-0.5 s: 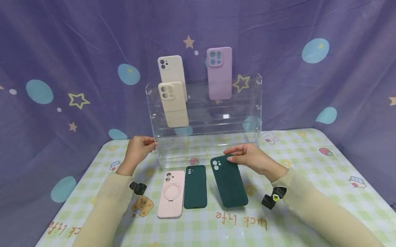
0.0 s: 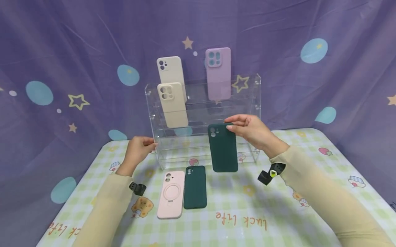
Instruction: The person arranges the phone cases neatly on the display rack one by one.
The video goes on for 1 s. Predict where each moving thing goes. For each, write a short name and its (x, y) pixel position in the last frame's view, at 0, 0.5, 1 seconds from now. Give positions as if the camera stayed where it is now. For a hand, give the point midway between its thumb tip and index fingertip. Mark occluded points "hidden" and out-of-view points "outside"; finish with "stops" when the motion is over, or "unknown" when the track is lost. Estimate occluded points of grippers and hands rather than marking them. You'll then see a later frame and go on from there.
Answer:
dark green phone case: (223, 148) (223, 112) (224, 85)
right hand: (222, 124) (223, 88) (224, 60)

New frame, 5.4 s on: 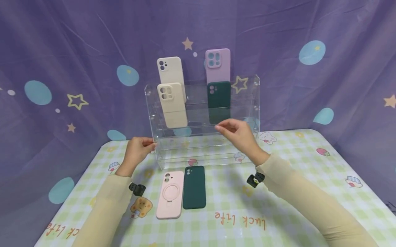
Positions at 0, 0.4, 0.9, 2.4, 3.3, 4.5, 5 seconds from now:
dark green phone case: (194, 187) (194, 187) (194, 187) (195, 187) (200, 187) (204, 187) (204, 186)
right hand: (212, 128) (201, 157) (197, 168) (189, 182) (193, 183) (203, 178) (195, 171)

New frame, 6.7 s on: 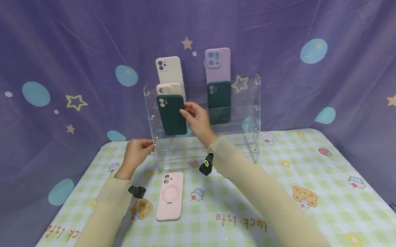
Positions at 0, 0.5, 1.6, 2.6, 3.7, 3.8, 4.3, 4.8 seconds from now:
dark green phone case: (172, 115) (174, 122) (176, 129) stops
pink phone case with ring stand: (170, 196) (170, 196) (170, 196) (170, 196) (171, 196) (174, 197) (183, 202) (182, 202)
right hand: (176, 108) (177, 115) (178, 123) (178, 136) (176, 180) (177, 181) (172, 186) (171, 197)

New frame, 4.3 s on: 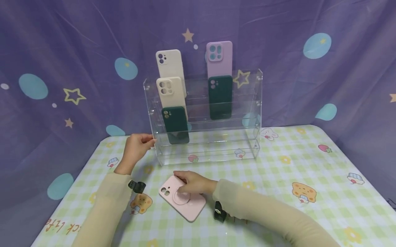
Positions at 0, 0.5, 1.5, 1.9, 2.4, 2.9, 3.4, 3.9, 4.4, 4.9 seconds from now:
pink phone case with ring stand: (183, 198) (182, 198) (193, 193) (203, 176) (221, 134) (226, 104) (225, 101) (221, 108) (221, 111) (220, 114)
right hand: (172, 182) (171, 192) (186, 176) (200, 159) (224, 121) (232, 93) (231, 92) (227, 101) (226, 103) (226, 106)

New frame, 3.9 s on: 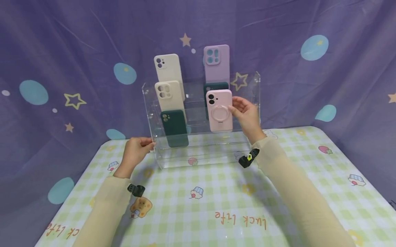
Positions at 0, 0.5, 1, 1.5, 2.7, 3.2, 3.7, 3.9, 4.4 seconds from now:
dark green phone case: (217, 87) (217, 87) (217, 87) (217, 87) (217, 87) (217, 87) (214, 96) stops
pink phone case with ring stand: (220, 110) (219, 113) (219, 116) (219, 121) (218, 124) stops
right hand: (225, 103) (224, 106) (224, 108) (225, 114) (224, 118) (228, 94) (220, 83) (220, 84) (221, 87)

